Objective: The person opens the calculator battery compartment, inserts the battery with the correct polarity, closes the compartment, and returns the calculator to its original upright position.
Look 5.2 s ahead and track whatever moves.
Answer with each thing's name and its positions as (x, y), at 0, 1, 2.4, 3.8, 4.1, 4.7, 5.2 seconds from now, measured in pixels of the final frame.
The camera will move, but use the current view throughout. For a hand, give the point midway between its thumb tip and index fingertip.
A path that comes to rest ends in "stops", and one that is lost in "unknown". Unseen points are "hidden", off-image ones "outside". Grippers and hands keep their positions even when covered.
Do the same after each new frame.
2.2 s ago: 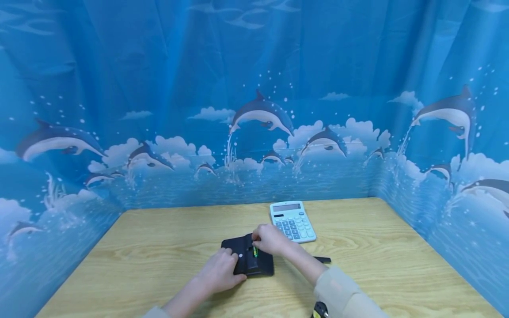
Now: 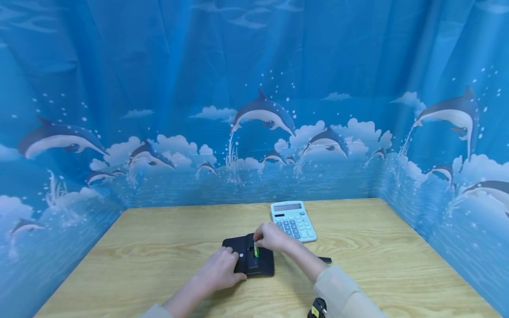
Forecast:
right hand: (254, 245) (254, 245) (255, 246) (260, 243) (267, 240) (287, 246) (303, 254)

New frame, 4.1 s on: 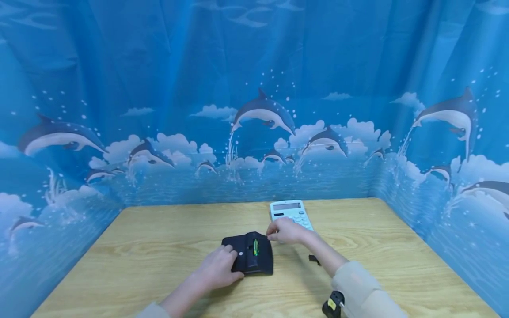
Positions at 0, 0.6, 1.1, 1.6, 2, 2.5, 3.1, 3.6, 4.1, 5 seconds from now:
black battery cover: (315, 259) (315, 259) (315, 259) (317, 258) (317, 259) (321, 262) (321, 262) (320, 260) (319, 260) (303, 252)
right hand: (267, 238) (286, 245) (303, 253) (315, 259) (317, 260) (313, 258) (314, 256) (317, 266) (315, 266) (297, 252)

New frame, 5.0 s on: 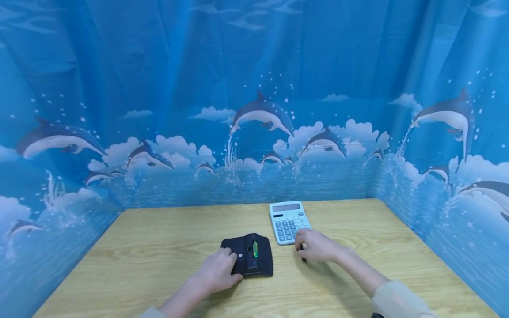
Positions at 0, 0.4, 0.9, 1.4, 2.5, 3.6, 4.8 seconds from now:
black battery cover: (302, 253) (283, 251) (264, 242) (256, 244) (252, 247) (252, 250) (252, 252)
right hand: (297, 253) (277, 246) (262, 243) (255, 244) (249, 246) stops

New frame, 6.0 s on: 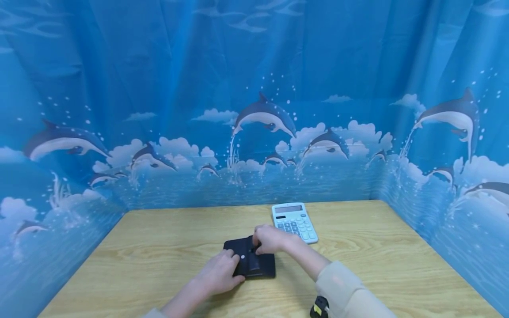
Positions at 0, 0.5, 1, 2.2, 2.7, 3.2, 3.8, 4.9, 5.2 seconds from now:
black calculator: (250, 258) (249, 258) (250, 257) (249, 258) (249, 258) (247, 257) (247, 251) (240, 234) (241, 233)
left hand: (240, 274) (240, 274) (240, 273) (233, 274) (235, 275) (232, 271) (232, 263) (221, 239) (220, 238)
right hand: (254, 252) (254, 252) (255, 251) (264, 244) (267, 243) (267, 243) (271, 241) (264, 231) (265, 227)

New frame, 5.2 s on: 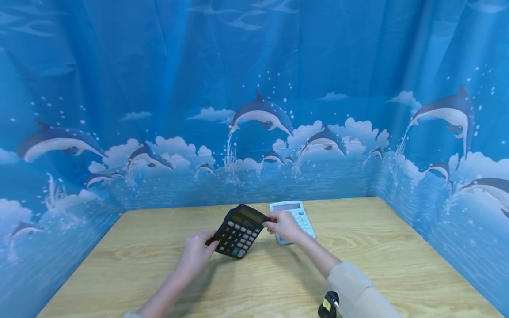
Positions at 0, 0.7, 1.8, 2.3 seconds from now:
right hand: (262, 226) (262, 210) (256, 225) unknown

